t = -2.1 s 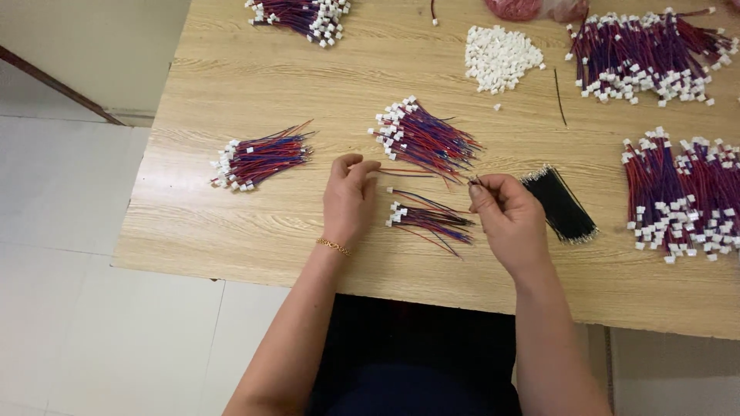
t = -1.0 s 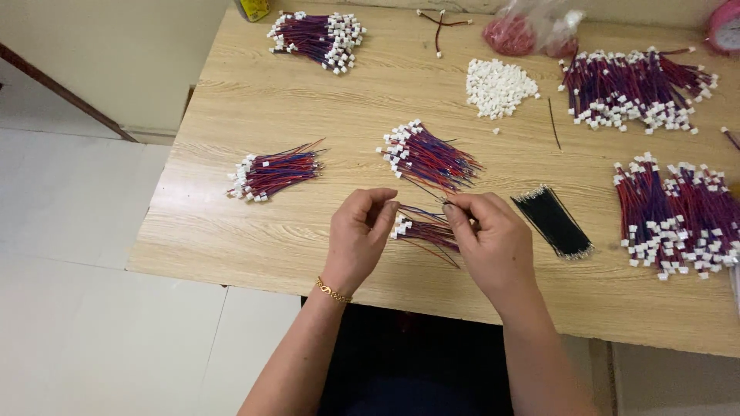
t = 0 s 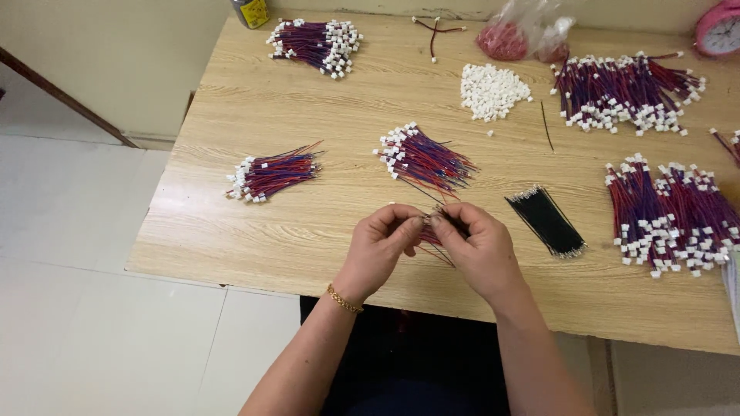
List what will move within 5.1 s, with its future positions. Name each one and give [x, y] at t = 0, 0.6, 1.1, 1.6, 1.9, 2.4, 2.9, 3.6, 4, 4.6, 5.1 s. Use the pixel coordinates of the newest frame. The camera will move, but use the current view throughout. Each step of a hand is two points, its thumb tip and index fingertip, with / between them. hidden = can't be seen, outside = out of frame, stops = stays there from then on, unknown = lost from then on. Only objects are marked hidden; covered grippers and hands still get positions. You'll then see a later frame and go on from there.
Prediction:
small bunch of black wires: [453, 222] [447, 223] [445, 221] [442, 224] [441, 223] [476, 194] [458, 205] [449, 216] stops
red and blue wire with white connector: hidden hidden hidden hidden hidden hidden [419, 181] [427, 207] stops
left hand: [419, 220]/[421, 217] [411, 215]/[419, 210] [409, 215]/[417, 210] [409, 217]/[416, 211] [412, 218]/[419, 213] [401, 199]/[401, 188] [401, 177]/[403, 175] [420, 205]/[424, 199] [413, 208]/[419, 205] stops
right hand: [434, 224]/[432, 219] [432, 222]/[432, 221] [432, 223]/[431, 223] [427, 221]/[427, 223] [428, 220]/[426, 221] [462, 191]/[455, 195] [451, 204]/[449, 198] [434, 213]/[433, 210] [428, 216]/[428, 214] [429, 218]/[434, 217] [431, 214]/[437, 217]

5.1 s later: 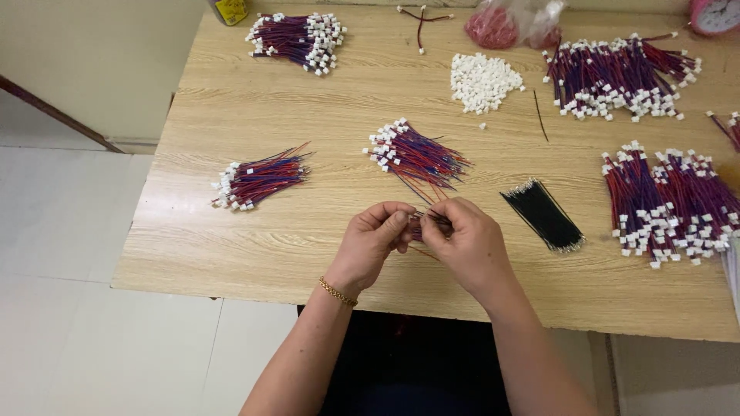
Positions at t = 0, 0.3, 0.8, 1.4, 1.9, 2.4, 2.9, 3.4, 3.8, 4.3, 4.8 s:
small bunch of black wires: [442, 223] [437, 224] [433, 221] [431, 221] [430, 219] [429, 217] [430, 197] [434, 199] [433, 205] [442, 209] [447, 215]
red and blue wire with white connector: hidden hidden hidden hidden hidden hidden hidden [410, 175] [411, 175] [414, 173] [409, 193]
left hand: [404, 212]/[412, 210] [404, 212]/[411, 210] [401, 213]/[407, 210] [398, 211]/[405, 210] [399, 212]/[406, 209] [404, 214]/[409, 211] [388, 163]/[388, 155] [390, 168]/[390, 162] [394, 169]/[392, 164] [396, 162]/[398, 155] [387, 195]/[389, 192]
right hand: [423, 219]/[430, 221] [421, 223]/[428, 223] [416, 222]/[421, 222] [415, 223]/[419, 223] [414, 223]/[418, 222] [414, 220]/[418, 219] [424, 200]/[419, 198] [426, 198]/[426, 198] [427, 206]/[424, 206] [430, 209]/[431, 203] [430, 210]/[429, 210]

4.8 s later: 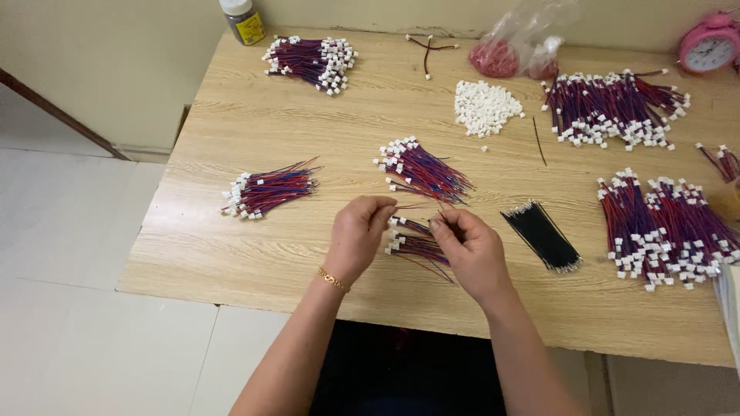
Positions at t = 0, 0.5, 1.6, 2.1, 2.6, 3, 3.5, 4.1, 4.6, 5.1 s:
small bunch of black wires: [451, 229] [453, 235] [441, 238] [443, 239] [440, 234] [436, 230] [433, 214] [439, 220] [443, 229] [444, 231]
red and blue wire with white connector: [414, 207] [423, 224] [420, 231] [418, 229] [419, 228] [418, 227] [416, 220] hidden hidden hidden
red and blue wire with white connector: [416, 192] [416, 192] [416, 192] [416, 192] [416, 192] [416, 192] [412, 190] [404, 200] [417, 220] [419, 224]
left hand: [393, 208]/[395, 205] [406, 226]/[410, 218] [406, 230]/[411, 222] [407, 229]/[412, 220] [407, 229]/[413, 222] [408, 229]/[412, 222] [397, 193]/[394, 186] [386, 202]/[384, 193] [403, 222]/[407, 214] [405, 223]/[411, 216]
right hand: [435, 224]/[434, 223] [435, 227]/[438, 226] [425, 237]/[430, 237] [425, 235]/[425, 235] [423, 235]/[425, 239] [423, 229]/[425, 231] [427, 215]/[425, 218] [423, 217]/[423, 216] [426, 225]/[426, 223] [426, 231]/[430, 228]

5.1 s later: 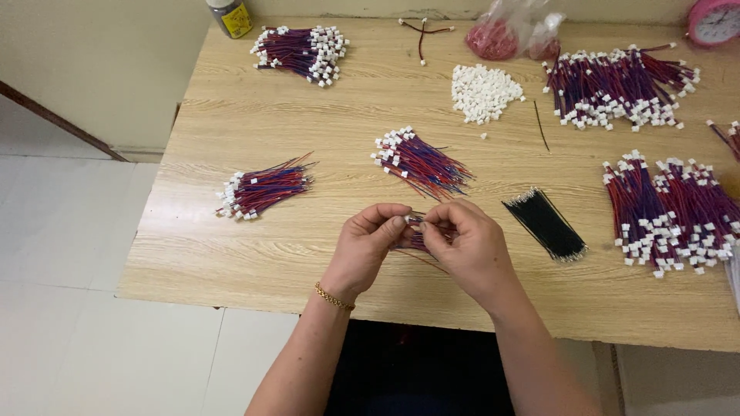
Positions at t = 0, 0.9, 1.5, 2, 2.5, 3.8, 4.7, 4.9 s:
small bunch of black wires: [442, 226] [441, 228] [439, 230] [438, 229] [440, 225] [559, 180] [468, 215] [472, 214]
left hand: [402, 219]/[408, 211] [406, 221]/[411, 213] [406, 224]/[412, 216] [410, 227]/[415, 218] [407, 225]/[413, 217] [418, 234]/[414, 207] [404, 180]/[399, 173] [409, 179]/[402, 172]
right hand: [423, 227]/[427, 224] [424, 228]/[427, 227] [423, 231]/[426, 229] [424, 228]/[423, 227] [434, 224]/[434, 218] [563, 184]/[562, 186] [462, 217]/[458, 211] [459, 214]/[460, 211]

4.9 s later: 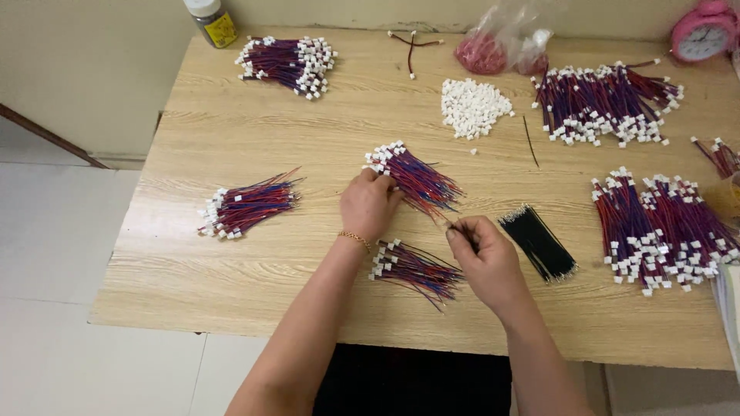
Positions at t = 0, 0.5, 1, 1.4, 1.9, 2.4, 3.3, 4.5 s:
small bunch of black wires: [464, 233] [451, 230] [439, 244] [441, 243] [442, 246] [439, 247] [485, 211] [431, 247]
red and blue wire with white connector: [421, 207] [419, 218] [416, 236] [415, 242] [414, 242] [415, 244] [407, 236] hidden
red and blue wire with white connector: hidden hidden hidden hidden hidden hidden [402, 199] [409, 242]
left hand: [400, 195]/[392, 187] [404, 218]/[402, 212] [407, 236]/[409, 235] [407, 239]/[412, 239] [398, 240]/[402, 230] [404, 243]/[406, 231] [375, 195]/[372, 187] [394, 239]/[398, 231]
right hand: [450, 234]/[452, 231] [441, 229]/[438, 230] [425, 242]/[421, 240] [423, 246]/[423, 243] [423, 249]/[426, 245] [424, 252]/[426, 248] [469, 207]/[467, 209] [416, 249]/[419, 241]

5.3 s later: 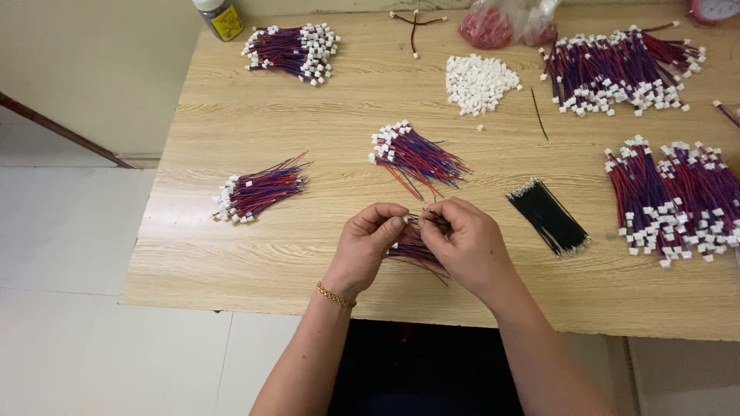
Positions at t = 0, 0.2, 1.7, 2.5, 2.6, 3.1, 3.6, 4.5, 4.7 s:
small bunch of black wires: [438, 221] [437, 220] [467, 170] [442, 200] [436, 204] [443, 218] [441, 220] [432, 217] [430, 217]
red and blue wire with white connector: hidden hidden [409, 175] [411, 194] [415, 207] [420, 216] [418, 218] [411, 217] [410, 215]
left hand: [400, 221]/[405, 214] [400, 220]/[405, 212] [393, 168]/[392, 158] [396, 194]/[396, 185] [404, 206]/[403, 196] [415, 217]/[414, 215] [406, 220]/[410, 210] [401, 221]/[404, 208] [401, 219]/[405, 207]
right hand: [421, 221]/[424, 219] [421, 220]/[423, 219] [463, 172]/[459, 177] [437, 201]/[433, 202] [432, 205]/[429, 207] [427, 217]/[426, 213] [427, 224]/[426, 222] [418, 217]/[421, 217] [417, 217]/[419, 219]

